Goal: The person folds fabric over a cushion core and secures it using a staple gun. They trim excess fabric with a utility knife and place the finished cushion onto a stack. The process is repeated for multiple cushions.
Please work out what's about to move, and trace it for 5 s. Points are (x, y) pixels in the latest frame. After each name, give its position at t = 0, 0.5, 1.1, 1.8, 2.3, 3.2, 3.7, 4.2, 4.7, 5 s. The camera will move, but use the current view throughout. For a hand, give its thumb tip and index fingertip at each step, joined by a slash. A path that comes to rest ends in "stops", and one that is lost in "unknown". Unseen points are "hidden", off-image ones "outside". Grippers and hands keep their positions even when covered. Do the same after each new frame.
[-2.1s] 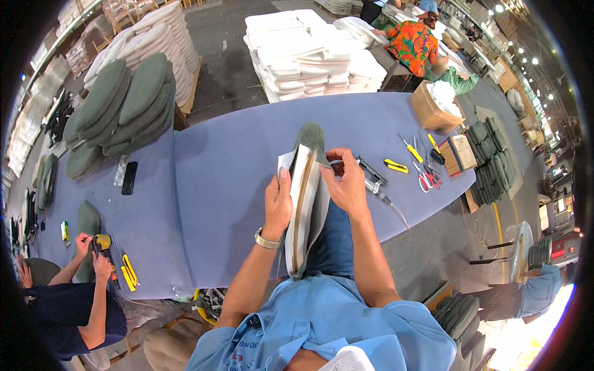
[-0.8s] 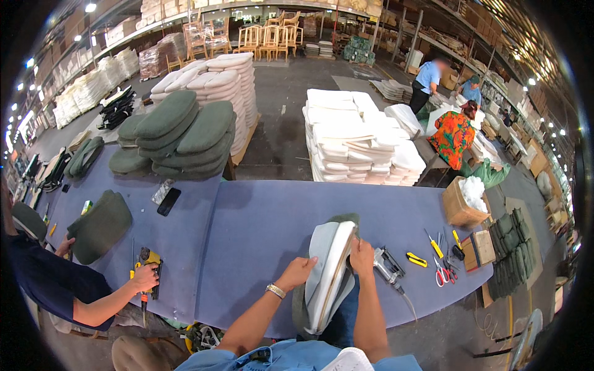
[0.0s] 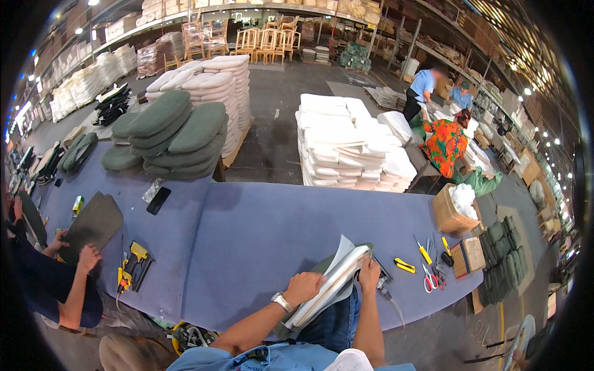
green fabric-covered cushion: (327, 286) (327, 283) (321, 290) (325, 288) (329, 289) (341, 271) (337, 270) (339, 262) stops
silver pneumatic staple gun: (381, 276) (381, 276) (381, 276) (381, 276) (381, 276) (381, 276) (381, 276) (370, 274) (376, 262) (371, 263)
left hand: (326, 277)/(315, 283) (317, 273)/(303, 285) (316, 282)/(308, 268) (342, 242)/(346, 234) (350, 240)/(352, 238) (342, 243)/(346, 249) (340, 246)/(343, 252) (343, 247)/(345, 252) stops
right hand: (368, 255)/(365, 265) (360, 232)/(361, 244) (347, 237)/(347, 247) (350, 242)/(352, 249) (354, 238)/(356, 246) (339, 258)/(344, 263) (341, 266)/(346, 272) (367, 285)/(373, 269) (368, 264)/(371, 247) (361, 262)/(365, 247)

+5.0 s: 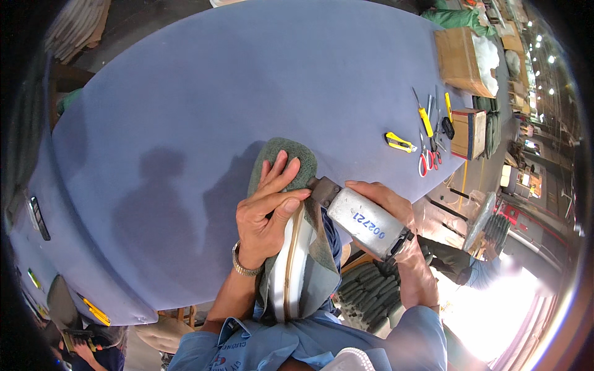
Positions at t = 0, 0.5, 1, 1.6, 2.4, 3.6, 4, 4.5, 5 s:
green fabric-covered cushion: (291, 232) (291, 227) (285, 216) (285, 220) (277, 233) (295, 337) (293, 351) (271, 346) outside
silver pneumatic staple gun: (362, 218) (358, 218) (357, 208) (348, 216) (329, 202) (358, 262) stops
left hand: (301, 200)/(307, 190) (301, 200)/(305, 187) (270, 168)/(289, 176) (297, 116)/(305, 157) (293, 111)/(298, 148) (348, 369)/(401, 324) outside/(306, 339) outside outside/(230, 360)
right hand: (344, 237)/(349, 183) (346, 237)/(346, 179) (345, 234)/(334, 167) (335, 234)/(323, 168) (328, 219)/(325, 165) (413, 331)/(398, 246) (378, 362)/(384, 285) (348, 332)/(333, 249) outside

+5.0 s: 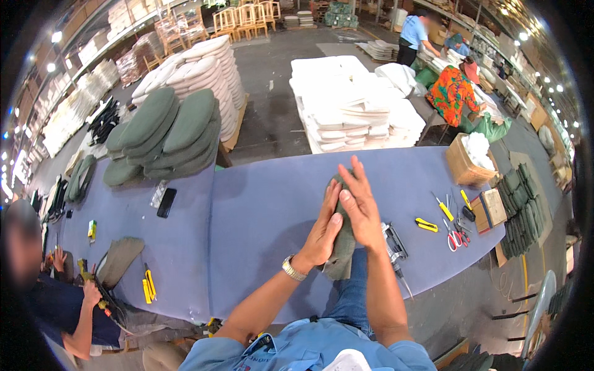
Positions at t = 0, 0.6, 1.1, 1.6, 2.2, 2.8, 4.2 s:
green fabric-covered cushion: (340, 228) (357, 225) (349, 224) (351, 218) (343, 220) (322, 297) (320, 297)
left hand: (341, 216)/(337, 185) (346, 274)/(333, 241) (379, 271)/(393, 242) (364, 256)/(359, 221) (326, 228)/(327, 223) (326, 280)/(321, 282) (340, 291)/(354, 260)
right hand: (343, 193)/(342, 169) (388, 191)/(374, 187) (382, 199)/(369, 188) (340, 273)/(345, 251) (354, 237)/(355, 242) (350, 291)/(358, 296) (347, 280)/(346, 290)

